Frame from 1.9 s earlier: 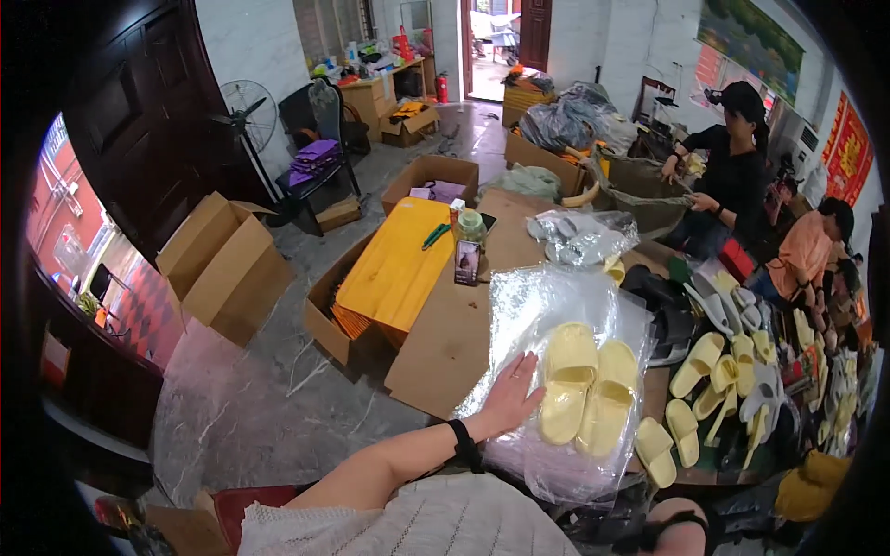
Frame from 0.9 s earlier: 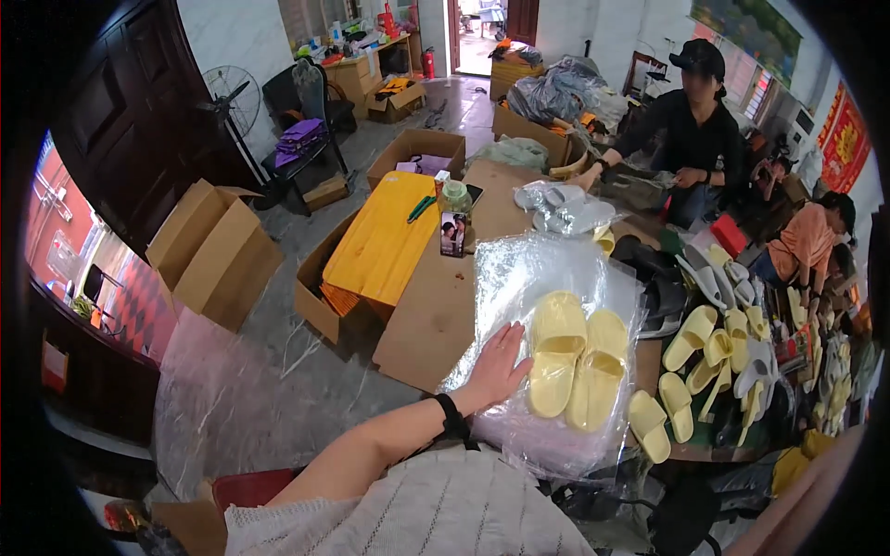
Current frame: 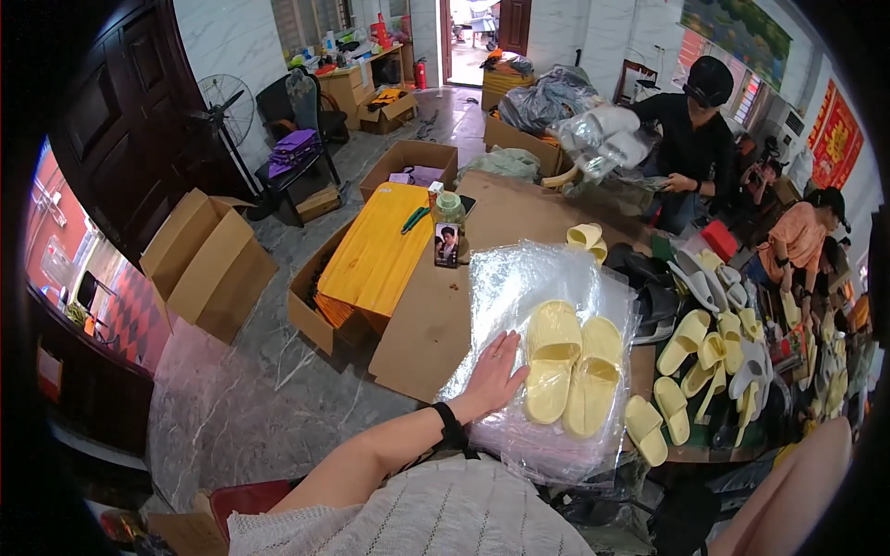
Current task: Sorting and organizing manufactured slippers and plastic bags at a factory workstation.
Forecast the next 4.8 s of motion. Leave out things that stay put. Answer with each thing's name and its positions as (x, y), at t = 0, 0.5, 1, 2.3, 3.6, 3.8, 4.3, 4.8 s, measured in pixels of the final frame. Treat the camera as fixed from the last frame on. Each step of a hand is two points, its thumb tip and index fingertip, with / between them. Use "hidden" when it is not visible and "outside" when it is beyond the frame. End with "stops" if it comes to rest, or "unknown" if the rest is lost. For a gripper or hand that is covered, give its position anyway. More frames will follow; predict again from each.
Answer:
pair of yellow slippers in clear bag: (573, 368) (573, 368) (573, 368) (573, 368) (574, 347) (571, 348) (572, 341) (623, 405)
right hand: (686, 550)/outside (694, 530)/(668, 554) (559, 490)/(418, 526) (622, 412)/(614, 413) (563, 375)/(585, 371) (576, 385)/(600, 377) (570, 342)/(585, 352) (625, 408)/(627, 422)

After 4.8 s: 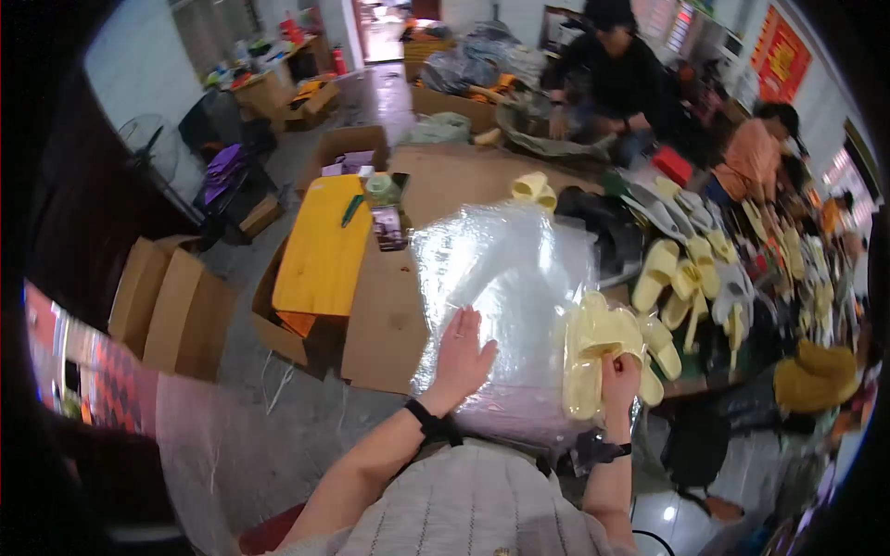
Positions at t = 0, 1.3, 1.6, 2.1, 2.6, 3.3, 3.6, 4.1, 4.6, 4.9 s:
pair of yellow slippers: (658, 359) (653, 344) (639, 353) (645, 350) (536, 357) (583, 386) (585, 389) (551, 396) (520, 343) (569, 321)
left hand: (491, 344)/(472, 313) (461, 343)/(453, 310) (492, 345)/(478, 312) (492, 343)/(474, 314) (483, 355)/(480, 316) (502, 386)/(502, 351) (517, 385)/(518, 339) (518, 365)/(519, 335) (518, 388)/(518, 354) (507, 409)/(519, 354)
right hand: (607, 355)/(613, 369) (633, 368)/(650, 357) (635, 364)/(647, 355) (655, 351)/(652, 361) (562, 347)/(573, 358) (618, 379)/(618, 390) (616, 387)/(617, 391) (585, 386)/(583, 379) (539, 316)/(552, 326) (579, 300)/(590, 312)

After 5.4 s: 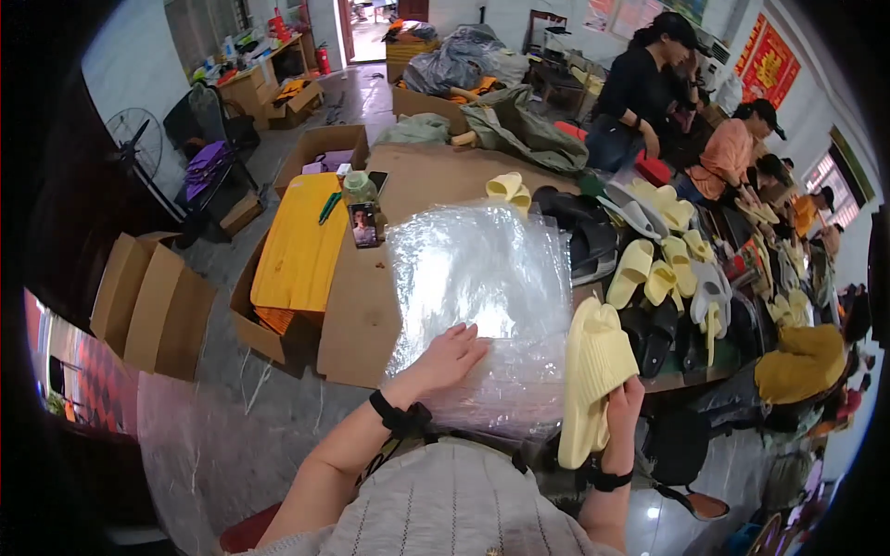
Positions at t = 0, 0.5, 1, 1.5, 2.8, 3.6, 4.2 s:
pair of yellow slippers: (595, 379) (521, 410) (552, 416) (523, 426) (524, 368) (496, 320) (509, 323)
left hand: (481, 354)/(487, 343) (489, 353)/(496, 340) (486, 365)/(492, 339) (489, 344)/(491, 338) (508, 376)/(516, 363) (474, 379)/(484, 354) (465, 344)/(456, 313)
right hand: (609, 371)/(604, 371) (540, 413)/(548, 408) (562, 415)/(559, 398) (540, 419)/(538, 416) (529, 364)/(540, 375) (495, 376)/(506, 341) (504, 331)/(524, 331)

